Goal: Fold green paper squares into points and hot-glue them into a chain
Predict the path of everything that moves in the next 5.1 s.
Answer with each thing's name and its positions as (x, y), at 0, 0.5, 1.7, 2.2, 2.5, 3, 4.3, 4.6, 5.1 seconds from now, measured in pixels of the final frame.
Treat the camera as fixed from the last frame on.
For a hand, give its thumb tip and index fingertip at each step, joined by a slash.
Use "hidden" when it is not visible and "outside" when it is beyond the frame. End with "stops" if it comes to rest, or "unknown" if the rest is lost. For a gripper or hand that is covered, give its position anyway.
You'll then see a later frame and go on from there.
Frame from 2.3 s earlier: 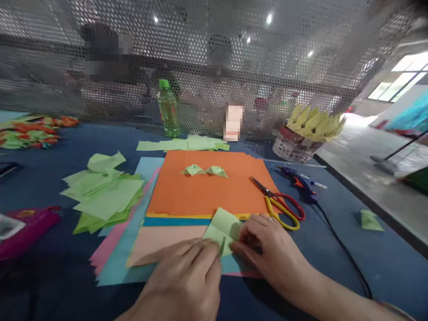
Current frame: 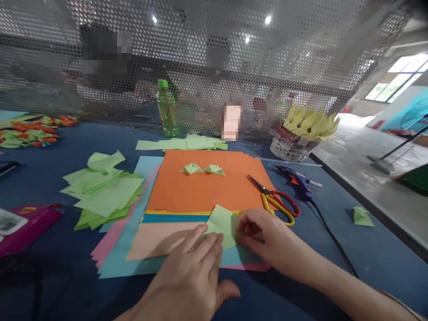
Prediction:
left hand: (244, 284)/(227, 253) (245, 275)/(228, 252) (213, 253)/(226, 242) (218, 256)/(228, 246) (220, 257)/(228, 246) (222, 253)/(229, 245) (226, 261)/(229, 255) (228, 263)/(227, 254) (226, 266)/(228, 247)
right hand: (245, 237)/(243, 236) (245, 220)/(244, 210) (246, 243)/(233, 245) (239, 246)/(241, 253) (236, 236)/(243, 244) (236, 233)/(240, 239) (236, 233)/(240, 239) (235, 238)/(239, 233) (243, 237)/(242, 228)

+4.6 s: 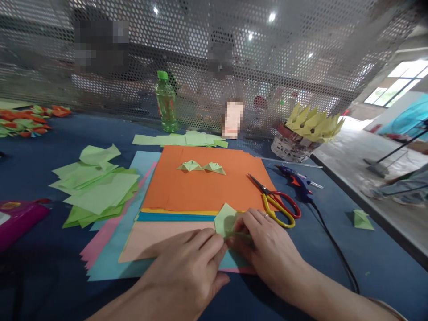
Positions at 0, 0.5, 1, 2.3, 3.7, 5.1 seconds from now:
light green paper square: (228, 226) (230, 228) (231, 227) (234, 237) (232, 239) (228, 234)
left hand: (227, 266)/(225, 257) (225, 271)/(227, 249) (231, 277)/(237, 252) (230, 264)/(230, 240) (232, 274)/(231, 253) (230, 278)/(236, 257)
right hand: (234, 239)/(239, 235) (242, 238)/(242, 229) (248, 238)/(245, 229) (260, 260)/(238, 246) (240, 261)/(241, 265) (236, 242)/(242, 246)

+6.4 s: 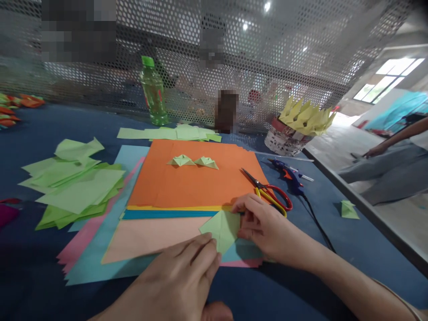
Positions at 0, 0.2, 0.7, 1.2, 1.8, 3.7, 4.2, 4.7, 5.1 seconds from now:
left hand: (233, 296)/(223, 258) (236, 299)/(223, 262) (231, 280)/(221, 258) (219, 265)/(225, 247) (216, 253)/(217, 234) unknown
right hand: (243, 231)/(235, 219) (231, 224)/(228, 211) (235, 220)/(225, 198) (251, 231)/(230, 225) (240, 234)/(226, 237) (222, 115)/(228, 115) (231, 115)/(235, 115) (232, 120)/(236, 117) (260, 223)/(232, 216)

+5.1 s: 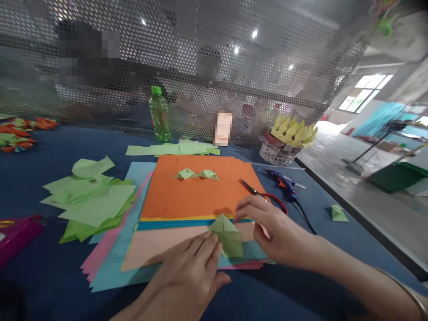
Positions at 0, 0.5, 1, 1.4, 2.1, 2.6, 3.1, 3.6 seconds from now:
left hand: (227, 270)/(222, 247) (228, 266)/(223, 248) (228, 260)/(225, 246) (216, 254)/(224, 247) (211, 259)/(223, 252) (211, 259)/(223, 251) (223, 264)/(227, 255) (223, 271)/(229, 260)
right hand: (260, 227)/(235, 222) (242, 267)/(233, 240) (240, 266)/(227, 244) (238, 256)/(224, 240) (255, 241)/(239, 237) (244, 243)/(236, 244) (235, 257)/(239, 256) (231, 243)/(235, 245)

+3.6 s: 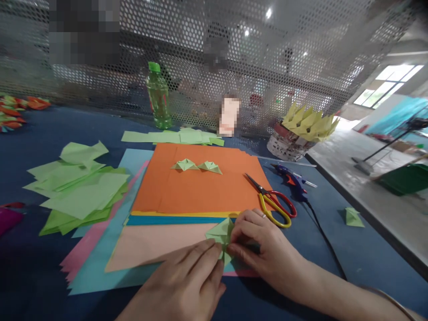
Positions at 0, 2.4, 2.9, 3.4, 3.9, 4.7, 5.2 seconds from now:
left hand: (220, 282)/(228, 267) (238, 296)/(228, 270) (238, 296)/(229, 272) (236, 291)/(228, 270) (231, 291)/(227, 270) (239, 297)/(228, 273) (240, 291)/(228, 275)
right hand: (231, 245)/(236, 248) (237, 245)/(226, 246) (234, 244)/(232, 250) (242, 246)/(232, 258) (241, 260)/(236, 265) (242, 248)/(231, 250) (247, 245)/(236, 248)

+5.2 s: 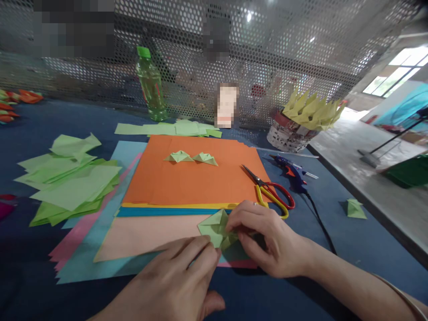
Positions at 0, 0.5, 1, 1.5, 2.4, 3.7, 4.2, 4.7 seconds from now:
light green paper square: (218, 230) (217, 230) (217, 233) (218, 233) (225, 239) stops
left hand: (229, 283)/(219, 266) (227, 293)/(221, 267) (223, 302)/(219, 261) (227, 296)/(216, 266) (230, 294)/(226, 257) (233, 308)/(225, 267) (226, 317)/(225, 272) (228, 316)/(230, 266)
right hand: (240, 236)/(228, 239) (223, 238)/(229, 227) (231, 230)/(226, 218) (235, 222)/(222, 225) (235, 251)/(233, 255) (240, 250)/(230, 259) (240, 259)/(236, 265) (240, 261)/(236, 265)

